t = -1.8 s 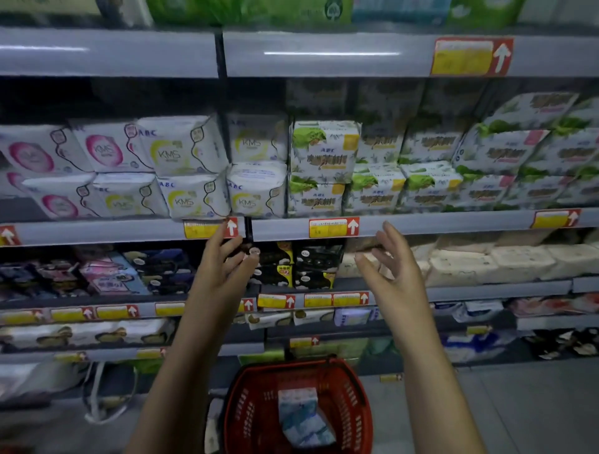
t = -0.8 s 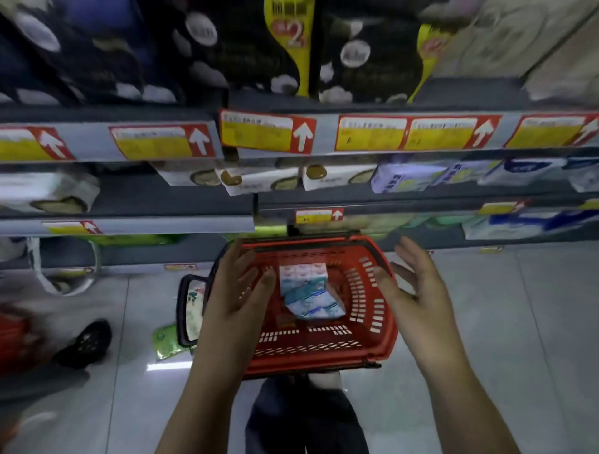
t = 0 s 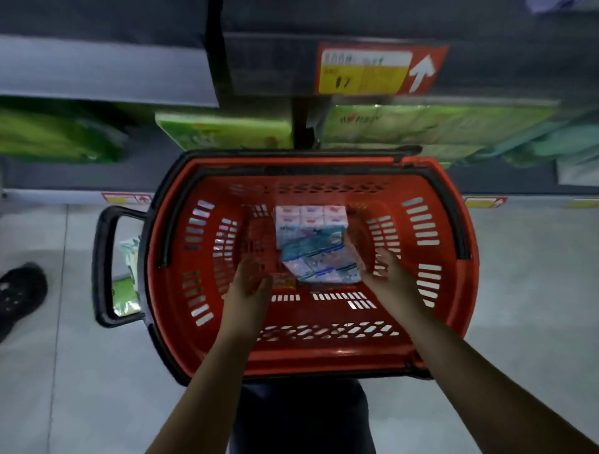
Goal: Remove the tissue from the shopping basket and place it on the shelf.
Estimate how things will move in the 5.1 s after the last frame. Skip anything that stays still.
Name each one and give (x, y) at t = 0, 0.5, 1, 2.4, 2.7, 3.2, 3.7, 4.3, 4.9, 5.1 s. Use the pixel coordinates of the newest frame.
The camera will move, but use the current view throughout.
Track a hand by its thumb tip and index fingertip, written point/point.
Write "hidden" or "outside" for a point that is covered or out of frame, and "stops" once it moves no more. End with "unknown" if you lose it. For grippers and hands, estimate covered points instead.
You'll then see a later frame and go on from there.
Sanrio tissue multipack with blue and teal packets: (321, 256) (316, 257) (315, 257) (316, 243) (347, 225) hidden hidden hidden hidden hidden
left hand: (274, 276)/(256, 256) (260, 282)/(259, 268) (259, 276)/(253, 258) (246, 272)/(230, 246) (240, 258)/(240, 220) unknown
right hand: (357, 270)/(372, 247) (329, 266)/(353, 229) (329, 267)/(349, 223) (358, 249)/(370, 224) (477, 220)/(428, 189) unknown

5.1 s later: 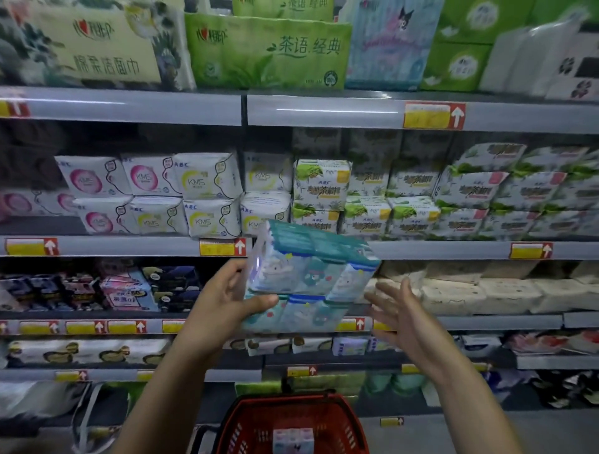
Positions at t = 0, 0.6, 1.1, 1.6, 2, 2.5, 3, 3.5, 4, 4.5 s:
Sanrio tissue multipack with blue and teal packets: (307, 278) (335, 301) (324, 274) (307, 265) (336, 247) (423, 205) (450, 174) (443, 112) (449, 27) (440, 7)
left hand: (274, 300)/(267, 273) (310, 293)/(325, 243) (258, 265)/(272, 264) (247, 263)/(254, 252) (278, 244)/(277, 228) (400, 203)/(365, 191) (450, 171)/(395, 160) (422, 109)/(389, 94) (410, 31)/(407, 12) (404, 2)/outside
right hand: (401, 276)/(371, 284) (383, 312)/(347, 308) (372, 296)/(361, 271) (344, 291)/(346, 258) (385, 269)/(381, 239) (497, 222)/(465, 198) (531, 187)/(487, 168) (499, 124)/(494, 98) (493, 50)/(492, 22) (477, 30)/(474, 7)

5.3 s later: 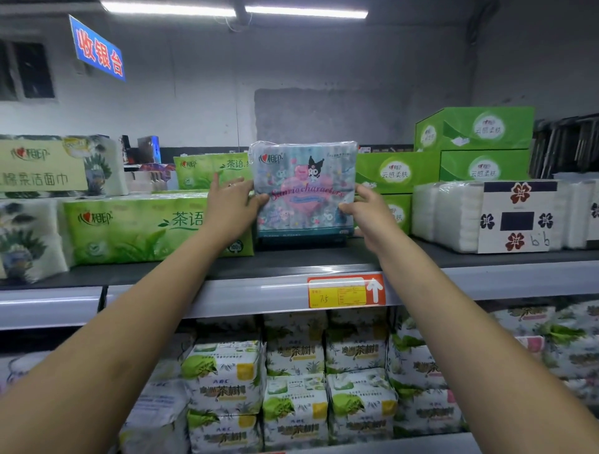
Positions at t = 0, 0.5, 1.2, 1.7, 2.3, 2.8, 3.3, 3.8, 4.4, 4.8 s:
Sanrio tissue multipack with blue and teal packets: (304, 191) (306, 190) (304, 202) (304, 203) (304, 206) (305, 212) stops
left hand: (264, 189)/(259, 188) (264, 193)/(249, 192) (268, 204)/(248, 183) (268, 207)/(249, 158) (275, 210)/(253, 155) (257, 211)/(231, 158) (230, 233)/(195, 161) (237, 254)/(183, 167) (180, 285)/(121, 191) outside
right hand: (337, 206)/(336, 185) (340, 215)/(337, 193) (335, 219)/(332, 204) (332, 213)/(346, 193) (336, 190)/(378, 167) (327, 190)/(352, 148) (354, 178)/(381, 142) (376, 200)/(398, 175) (391, 222)/(406, 199) (275, 272)/(308, 240)

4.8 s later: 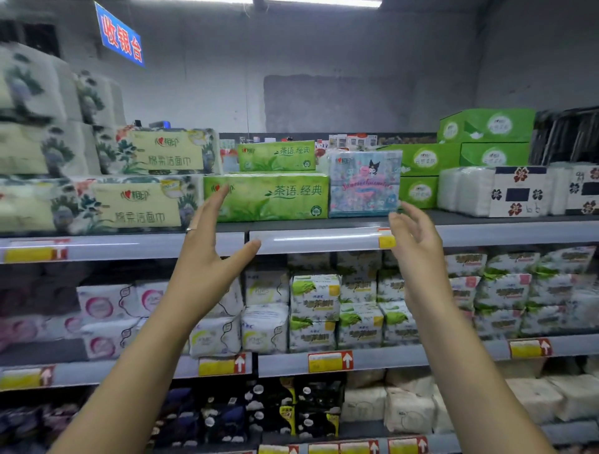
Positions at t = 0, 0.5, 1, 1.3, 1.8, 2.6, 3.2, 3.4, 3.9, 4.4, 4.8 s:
left hand: (261, 232)/(230, 175) (182, 279)/(153, 224) (181, 339)/(160, 297) (177, 341)/(158, 302) (208, 342)/(191, 306) (264, 403)/(253, 368) outside outside outside outside outside
right hand: (395, 209)/(403, 196) (346, 262)/(360, 244) (323, 311)/(336, 297) (322, 320)/(334, 306) (301, 331)/(314, 312) (329, 398)/(341, 383) outside outside outside outside outside

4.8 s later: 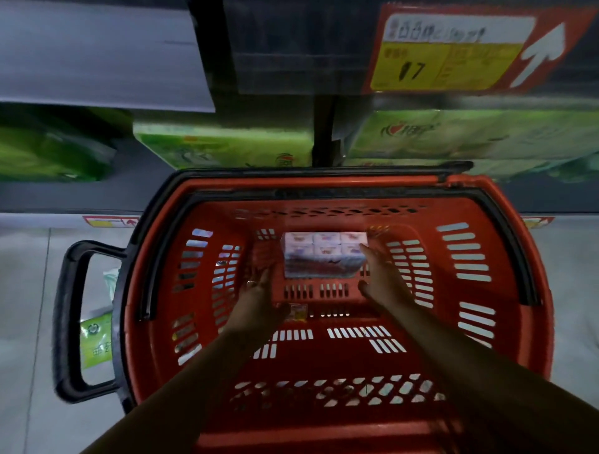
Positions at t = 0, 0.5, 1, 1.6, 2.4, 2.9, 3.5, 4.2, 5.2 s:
Sanrio tissue multipack with pink packets: (324, 255) (331, 273) (331, 282) (318, 294) (344, 329) hidden hidden hidden hidden
left hand: (286, 306)/(284, 261) (302, 304)/(283, 253) (295, 295)/(286, 263) (263, 319)/(264, 295) (200, 353)/(237, 349) unknown
right hand: (360, 283)/(362, 242) (344, 287)/(352, 276) (351, 296)/(364, 288) (370, 291)/(357, 295) (438, 385)/(378, 321) unknown

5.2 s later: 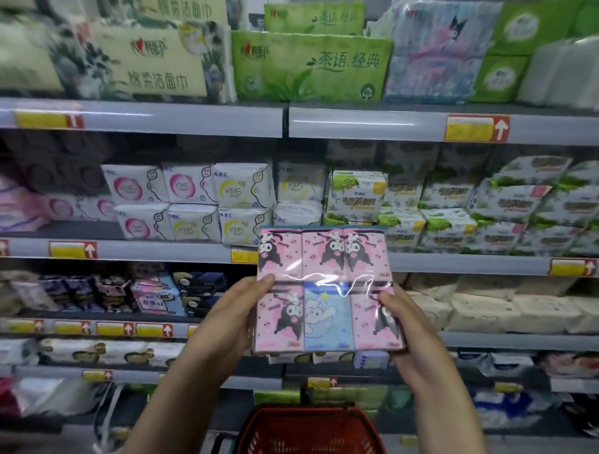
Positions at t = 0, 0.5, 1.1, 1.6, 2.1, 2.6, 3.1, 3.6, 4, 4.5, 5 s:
Sanrio tissue multipack with pink packets: (327, 289) (328, 287) (333, 296) (332, 295) (334, 281) (333, 293) (344, 298) (341, 287) (347, 270) (356, 263) (422, 270)
left hand: (275, 278)/(279, 281) (288, 288)/(283, 286) (270, 284)/(278, 293) (257, 278)/(287, 293) (253, 269)/(283, 275) (253, 269)/(291, 284) (262, 275)/(296, 275) (281, 298)/(288, 263) (298, 309)/(283, 243) (307, 304)/(295, 259) (382, 304)/(354, 264)
right hand: (378, 303)/(357, 273) (375, 304)/(372, 265) (372, 317)/(385, 267) (382, 338)/(387, 274) (381, 311)/(386, 257) (392, 312)/(394, 264) (388, 314)/(402, 259) (396, 310)/(422, 267) (425, 290)/(396, 281) (419, 300)/(399, 270) (498, 308)/(466, 269)

